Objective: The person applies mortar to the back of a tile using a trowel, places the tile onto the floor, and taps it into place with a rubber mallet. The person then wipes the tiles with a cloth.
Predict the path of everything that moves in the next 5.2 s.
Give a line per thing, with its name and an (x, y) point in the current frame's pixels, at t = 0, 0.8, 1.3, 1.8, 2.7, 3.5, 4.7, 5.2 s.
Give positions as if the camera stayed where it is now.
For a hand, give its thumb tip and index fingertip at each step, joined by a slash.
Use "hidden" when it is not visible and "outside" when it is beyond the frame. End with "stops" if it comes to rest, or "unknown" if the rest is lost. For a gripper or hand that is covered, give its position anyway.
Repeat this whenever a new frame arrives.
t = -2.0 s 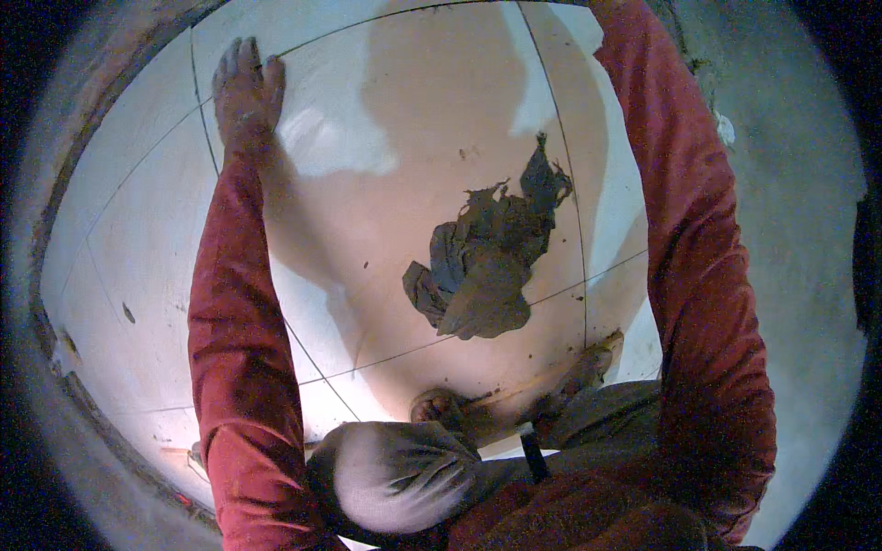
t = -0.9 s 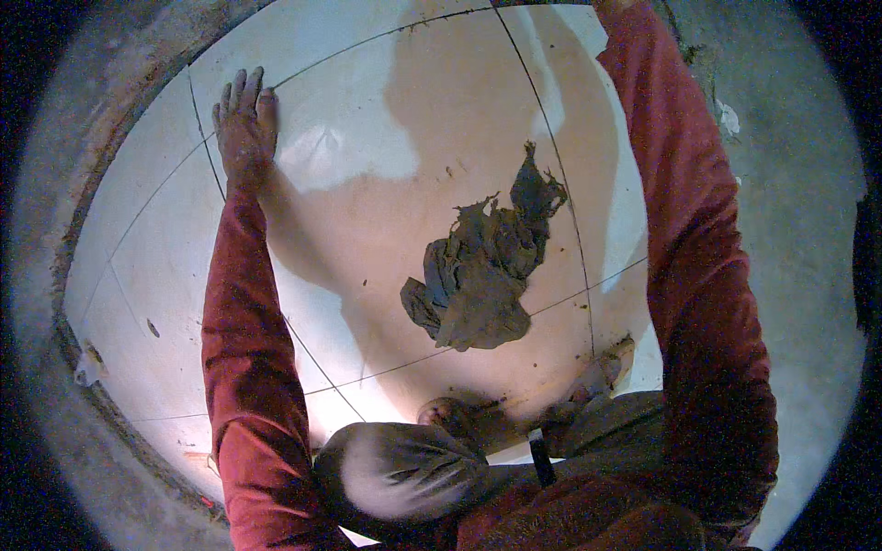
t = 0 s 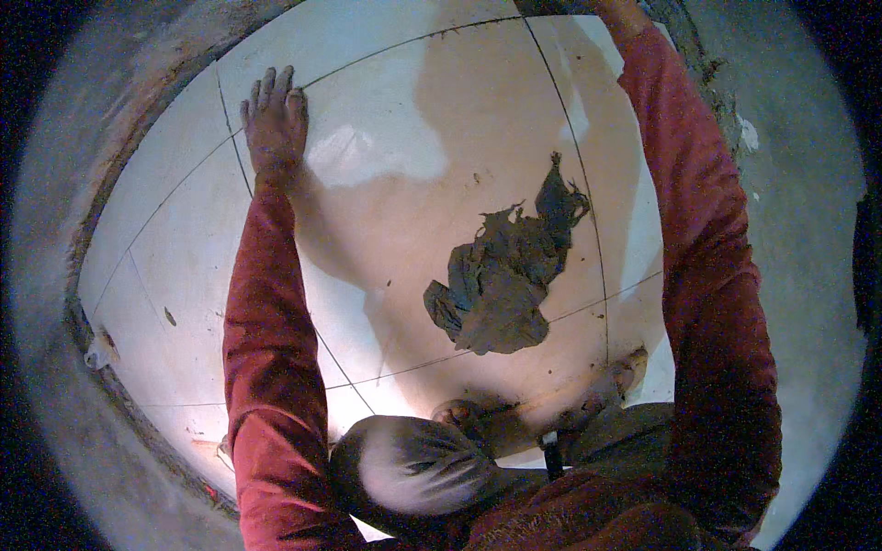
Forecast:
dark grey cloth: (506, 273) (506, 273) (506, 273) (506, 273) (506, 273) (506, 273) (511, 270) (535, 70)
left hand: (300, 94)/(289, 68) (307, 89)/(295, 65) (308, 86)/(294, 64) (307, 87)/(295, 66) (297, 94)/(288, 71) (321, 101)/(311, 77) (529, 297)/(549, 261) (559, 33)/outside
right hand: outside outside outside outside outside (665, 179)/(677, 175) (594, 145)/(606, 118) (596, 145)/(606, 117)

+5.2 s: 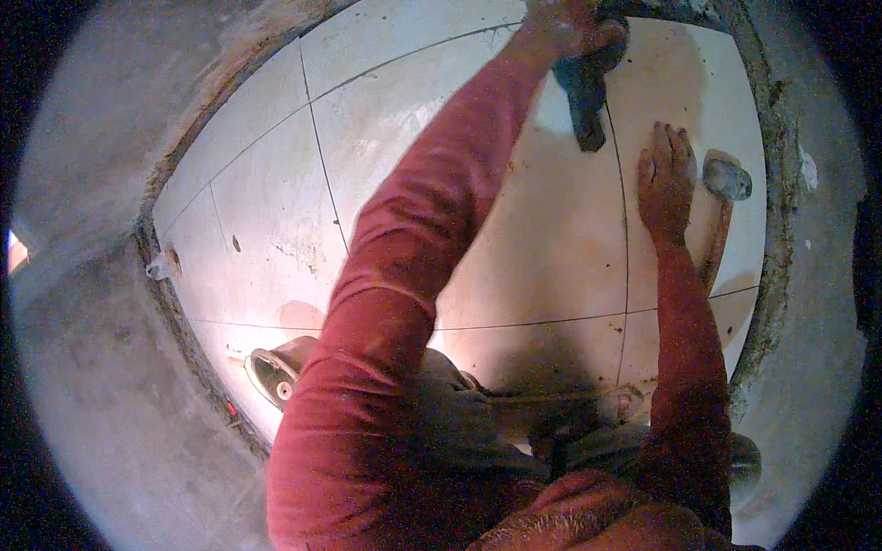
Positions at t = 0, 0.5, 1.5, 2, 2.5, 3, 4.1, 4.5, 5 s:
dark grey cloth: (587, 69) (441, 65) (329, 143) (364, 236) stops
rubber mallet with wooden handle: (724, 212) (724, 212) (724, 212) (724, 212) (724, 212) (735, 204) (465, 57) (348, 42) (437, 27)
left hand: (610, 32)/outside (437, 45)/(419, 16) (331, 154)/(309, 138) (344, 50)/(332, 29) (331, 70)/(308, 58) (337, 65)/(317, 52) (331, 67)/(317, 54) (335, 68)/(318, 51) (336, 73)/(320, 57)
right hand: (648, 153)/(660, 125) (653, 151)/(663, 125) (648, 157)/(661, 127) (654, 155)/(659, 126) (665, 159)/(672, 132) (732, 195)/(752, 181) (378, 33)/(381, 15) (377, 43)/(379, 27) (463, 49)/(456, 26)

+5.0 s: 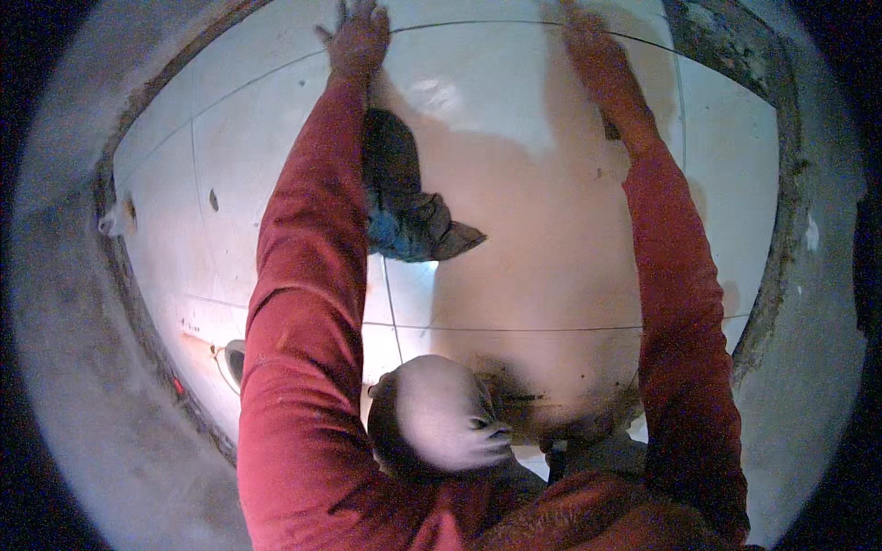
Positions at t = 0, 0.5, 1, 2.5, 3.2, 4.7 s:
rubber mallet with wooden handle: (568, 8) (745, 194) (736, 202) (745, 182) hidden hidden
left hand: (383, 16)/outside (369, 16)/outside (679, 113)/(678, 72) (646, 72)/(636, 30) (658, 82)/(647, 36) (637, 57)/(606, 18)
right hand: (567, 36)/(563, 11) (719, 208)/(731, 211) (723, 222)/(734, 224) (715, 185)/(717, 188) (686, 63)/(685, 45) (655, 36)/(660, 18)

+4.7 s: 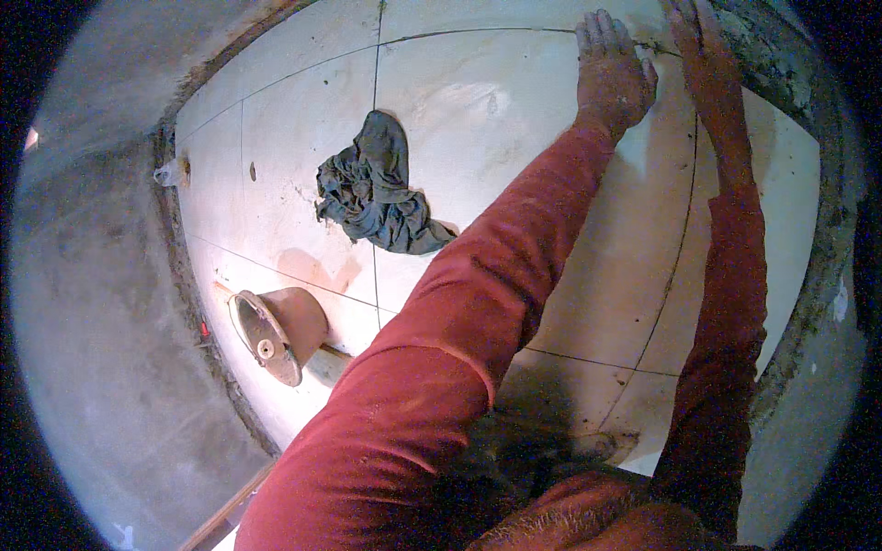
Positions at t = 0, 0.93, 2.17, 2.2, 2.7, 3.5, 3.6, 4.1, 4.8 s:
dark grey cloth: (375, 190) (375, 190) (375, 190) (375, 190) (375, 190) (389, 199) (414, 190) (652, 44) (423, 31)
rubber mallet with wooden handle: hidden hidden (784, 176) (784, 178) (780, 212) (782, 219) stops
left hand: (650, 66)/(616, 23) (654, 66)/(620, 22) (648, 63)/(618, 22) (648, 63)/(619, 23) (646, 65)/(617, 23) (374, 204)/(360, 168) (387, 181)/(377, 147) (696, 68)/(681, 29) (431, 50)/(417, 27)
right hand: (670, 43)/(679, 24) (681, 49)/(686, 21) (754, 220)/(771, 201) (754, 221)/(769, 202) (755, 252)/(770, 237) (712, 194)/(737, 175) (713, 194)/(738, 175) (714, 195)/(734, 175) (719, 198)/(738, 176)

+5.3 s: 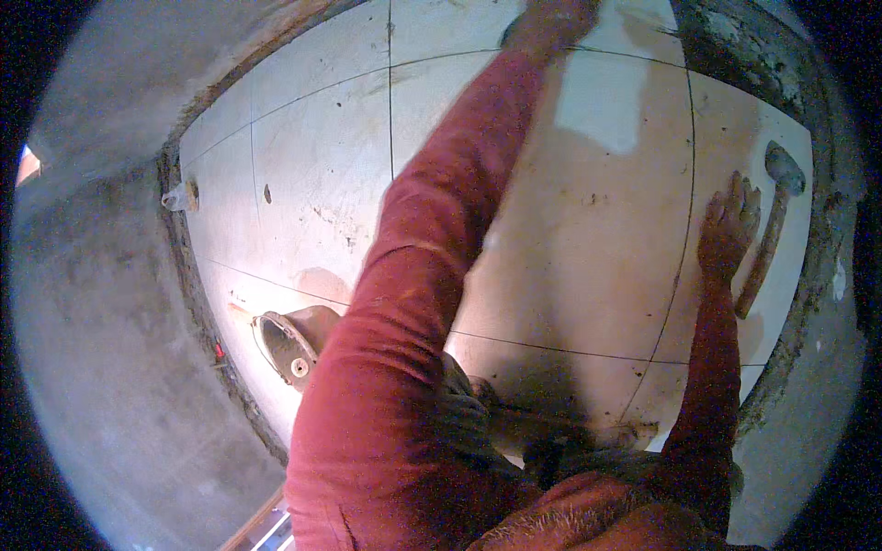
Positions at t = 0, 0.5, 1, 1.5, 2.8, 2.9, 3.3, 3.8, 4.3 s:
dark grey cloth: (524, 28) (428, 39) (377, 58) (396, 147) (583, 292) stops
left hand: outside outside (400, 34)/(397, 15) (395, 135)/(399, 110) (637, 54)/(628, 27) (616, 49)/(603, 12) (630, 62)/(617, 25) (688, 66)/(687, 34) (419, 15)/outside

